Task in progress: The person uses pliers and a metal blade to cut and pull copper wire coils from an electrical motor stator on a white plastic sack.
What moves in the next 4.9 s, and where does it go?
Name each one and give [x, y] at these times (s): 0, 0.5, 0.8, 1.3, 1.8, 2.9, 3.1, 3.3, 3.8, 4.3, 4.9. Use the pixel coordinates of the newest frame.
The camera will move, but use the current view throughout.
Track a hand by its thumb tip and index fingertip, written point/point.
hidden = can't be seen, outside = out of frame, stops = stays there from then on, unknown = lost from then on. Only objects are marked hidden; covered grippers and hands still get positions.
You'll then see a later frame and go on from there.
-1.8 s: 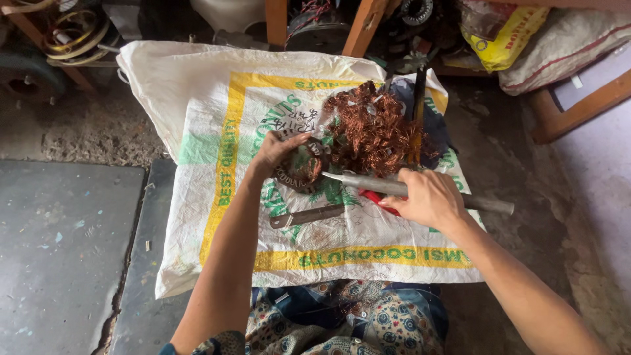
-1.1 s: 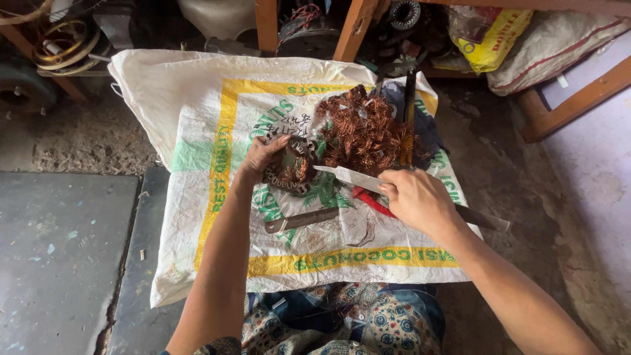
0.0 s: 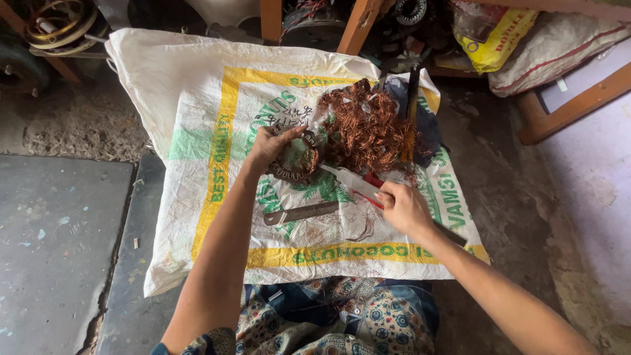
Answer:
round motor stator: [295, 158] [294, 158] [294, 159] [298, 161] [304, 157] [297, 164] [305, 163] [307, 164] [306, 164] [307, 168] [310, 164]
long flat metal file: [394, 204] [383, 198] [385, 192] [383, 185] [394, 211] [397, 187] [432, 203] stops
red-handled cutting pliers: [373, 185] [373, 185] [373, 185] [373, 185] [373, 185] [373, 185] [373, 185] [360, 199] [390, 151] [397, 80] [359, 122]
left hand: [300, 131]/[295, 139] [301, 131]/[300, 135] [303, 132]/[301, 133] [303, 133]/[302, 140] [319, 136]/[292, 155] [322, 150]/[293, 157] [332, 145]/[296, 146] [332, 149]/[296, 154] [324, 137]/[294, 150] [320, 127]/[298, 148] [327, 123]/[303, 140]
right hand: [380, 195]/[380, 204] [375, 201]/[375, 210] [382, 190]/[387, 202] [381, 185]/[387, 198] [396, 204]/[393, 206] [385, 175]/[397, 167] [368, 197]/[377, 177] [362, 206]/[372, 180] [378, 161]/[374, 147] [366, 95]/[385, 75] [355, 131]/[360, 119]

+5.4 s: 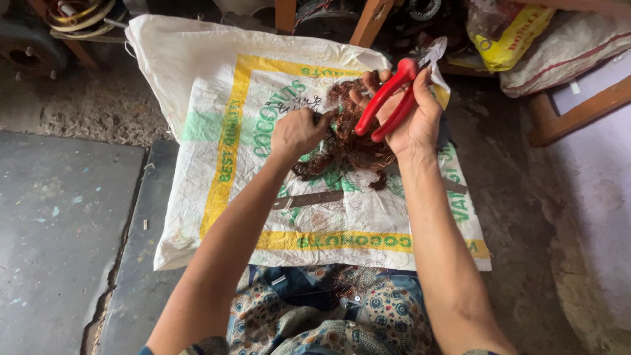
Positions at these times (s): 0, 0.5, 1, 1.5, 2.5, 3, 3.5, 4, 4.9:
round motor stator: [315, 153] [306, 102] [319, 149] [326, 147] [326, 150] [320, 150] [321, 151] [325, 151] [328, 153]
red-handled cutting pliers: [398, 87] [372, 154] [371, 96] [400, 90] [364, 88] [394, 70] [375, 157] [365, 180] [365, 179]
left hand: [330, 114]/[310, 135] [312, 49]/[295, 89] [331, 104]/[316, 133] [346, 120]/[318, 134] [340, 111]/[322, 134] [336, 114]/[314, 133] [337, 112]/[315, 136] [339, 113]/[316, 135] [342, 112]/[318, 132]
right hand: [429, 69]/[400, 73] [371, 175]/[363, 148] [367, 107]/[359, 89] [399, 116]/[391, 92] [360, 105]/[368, 86] [393, 98]/[410, 90] [380, 178]/[365, 161] [385, 200]/[383, 197] [386, 206]/[378, 201]

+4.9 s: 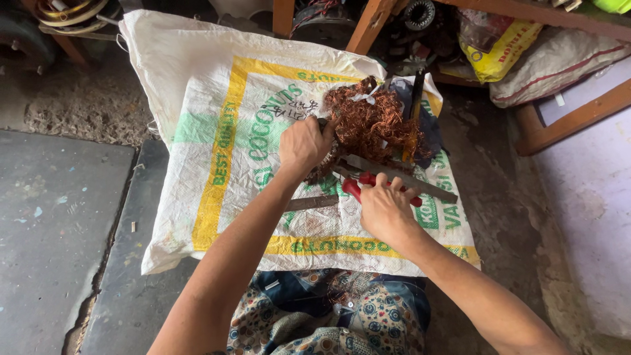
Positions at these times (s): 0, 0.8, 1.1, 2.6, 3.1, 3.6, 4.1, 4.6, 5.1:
right hand: [379, 212]/[371, 207] [376, 211]/[372, 205] [375, 210]/[370, 204] [373, 212]/[375, 205] [381, 210]/[377, 206] [374, 212]/[377, 204] [369, 198]/[375, 197] [359, 216]/[361, 213] [365, 202]/[358, 195]

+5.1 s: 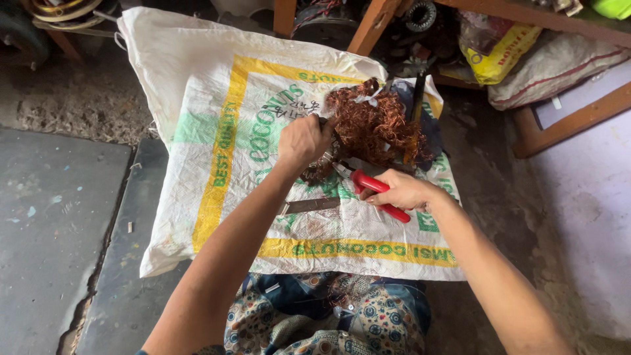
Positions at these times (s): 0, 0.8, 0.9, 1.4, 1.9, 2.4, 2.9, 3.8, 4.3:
right hand: [367, 203]/[359, 196] [367, 207]/[363, 203] [366, 207]/[364, 203] [364, 202]/[369, 201] [355, 197]/[369, 195] [346, 212]/[371, 204] [346, 214]/[367, 203] [386, 201]/[377, 180] [372, 210]/[369, 201]

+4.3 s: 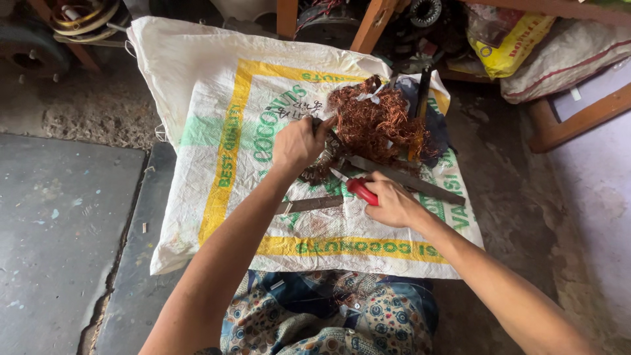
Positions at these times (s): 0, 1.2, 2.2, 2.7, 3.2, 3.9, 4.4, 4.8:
right hand: [372, 210]/[370, 201] [368, 205]/[362, 197] [365, 195]/[367, 182] [342, 210]/[367, 197] [345, 214]/[365, 200] [346, 188]/[366, 192] [339, 189]/[358, 181] [337, 211]/[359, 195]

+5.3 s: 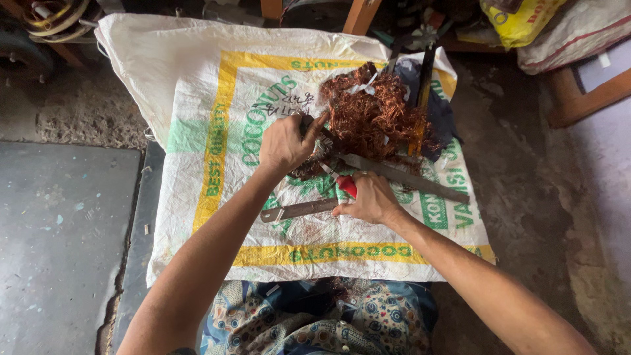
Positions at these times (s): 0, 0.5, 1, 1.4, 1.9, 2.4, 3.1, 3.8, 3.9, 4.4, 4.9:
left hand: [325, 118]/[305, 133] [320, 119]/[303, 137] [310, 112]/[297, 131] [302, 113]/[293, 134] [306, 112]/[290, 133] [314, 118]/[296, 139] [310, 115]/[291, 135] [307, 121]/[294, 138] [308, 121]/[295, 140] [308, 125]/[296, 141] [308, 119]/[291, 122]
right hand: [332, 215]/[352, 189] [333, 207]/[361, 202] [341, 196]/[344, 187] [365, 201]/[353, 191] [367, 199]/[361, 195] [358, 205]/[353, 201] [324, 191]/[347, 185] [321, 197]/[353, 175] [320, 198]/[354, 175] [324, 199]/[356, 172] [345, 210]/[342, 194]

